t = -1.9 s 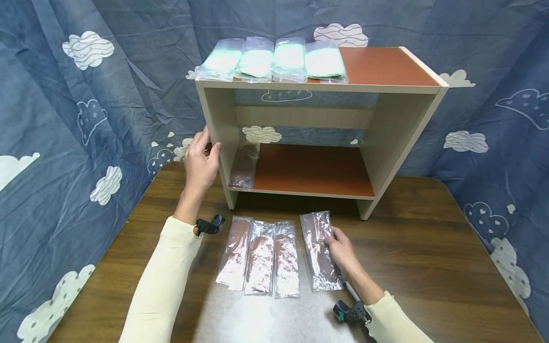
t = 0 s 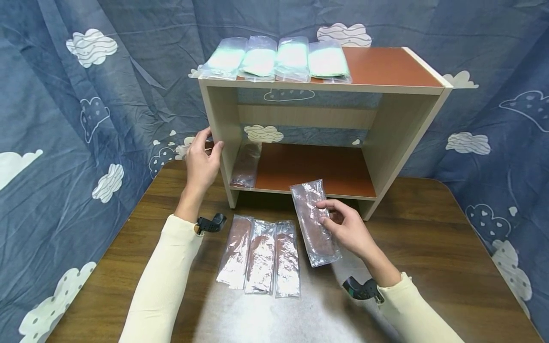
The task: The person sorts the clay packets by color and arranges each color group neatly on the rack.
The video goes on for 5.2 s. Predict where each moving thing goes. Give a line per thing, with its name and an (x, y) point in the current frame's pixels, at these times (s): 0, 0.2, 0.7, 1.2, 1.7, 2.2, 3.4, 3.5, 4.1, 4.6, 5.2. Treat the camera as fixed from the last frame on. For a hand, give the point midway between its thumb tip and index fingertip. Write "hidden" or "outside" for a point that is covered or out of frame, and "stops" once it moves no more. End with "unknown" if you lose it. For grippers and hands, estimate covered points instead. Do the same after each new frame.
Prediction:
brown clay packet: (315, 223) (312, 212) (304, 191) (295, 173) (287, 167) (286, 171) (285, 170) (284, 169) (273, 167) stops
right hand: (326, 213) (323, 203) (314, 183) (305, 162) (299, 154) (300, 159) (294, 179) (293, 178) (283, 174) (281, 174) (291, 194)

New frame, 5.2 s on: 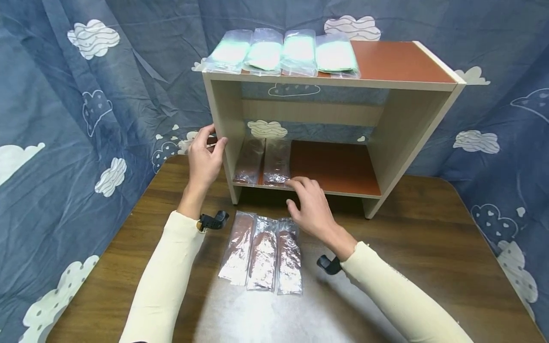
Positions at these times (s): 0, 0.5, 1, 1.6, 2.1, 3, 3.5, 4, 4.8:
brown clay packet: (289, 256) (289, 256) (291, 253) (303, 248) (293, 251) (304, 247) (303, 249) (304, 246) (307, 235)
right hand: (294, 191) (300, 238) (301, 240) (310, 245) (299, 244) (311, 238) (311, 242) (313, 239) (317, 228)

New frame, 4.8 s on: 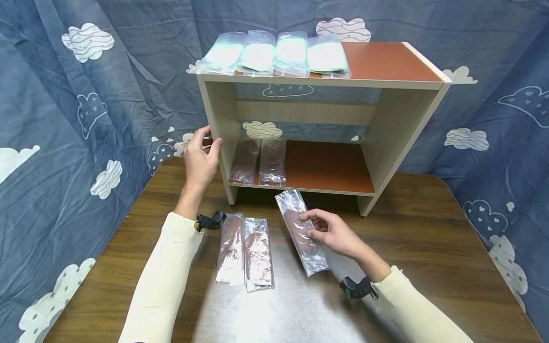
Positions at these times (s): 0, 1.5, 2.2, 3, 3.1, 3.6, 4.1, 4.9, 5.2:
brown clay packet: (302, 232) (305, 166) (305, 165) (303, 165) (303, 165) (296, 164) stops
right hand: (312, 226) (315, 158) (319, 162) (313, 172) (312, 171) (305, 169) (305, 166) (287, 204) (267, 240)

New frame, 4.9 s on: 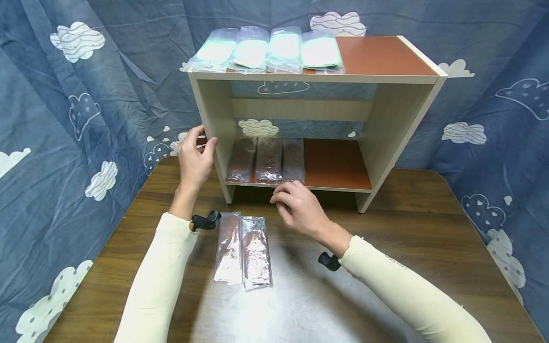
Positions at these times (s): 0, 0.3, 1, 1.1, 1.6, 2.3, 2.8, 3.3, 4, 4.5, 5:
brown clay packet: (256, 252) (256, 252) (255, 253) (256, 252) (282, 256) (334, 257) stops
brown clay packet: (228, 248) (228, 248) (229, 247) (230, 247) (255, 250) (304, 249) (305, 249) (305, 250) (279, 251) (276, 255) (275, 249)
right hand: (283, 202) (264, 238) (236, 260) (236, 260) (263, 262) (311, 261) (313, 260) (317, 235) (286, 238) (285, 250) (281, 244)

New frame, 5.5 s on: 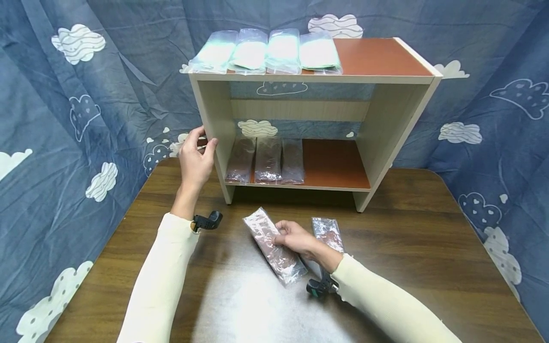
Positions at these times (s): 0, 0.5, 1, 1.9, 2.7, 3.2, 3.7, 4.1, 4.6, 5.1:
brown clay packet: (274, 246) (284, 233) (300, 225) (319, 200) (323, 170) (319, 161) stops
right hand: (281, 238) (291, 221) (309, 214) (328, 190) (334, 158) (331, 151) (327, 154) (331, 160) (334, 178) (343, 201)

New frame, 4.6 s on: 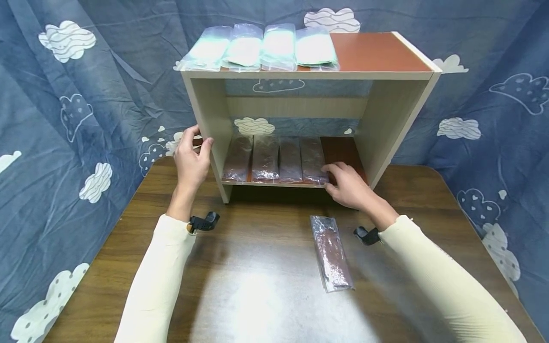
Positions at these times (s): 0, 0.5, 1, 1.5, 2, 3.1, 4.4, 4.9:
brown clay packet: (330, 252) (330, 252) (330, 252) (330, 254) (306, 251) (304, 259) (308, 244) (336, 185)
right hand: (332, 176) (341, 200) (347, 228) (339, 242) (320, 248) (314, 248) (321, 239) (348, 184)

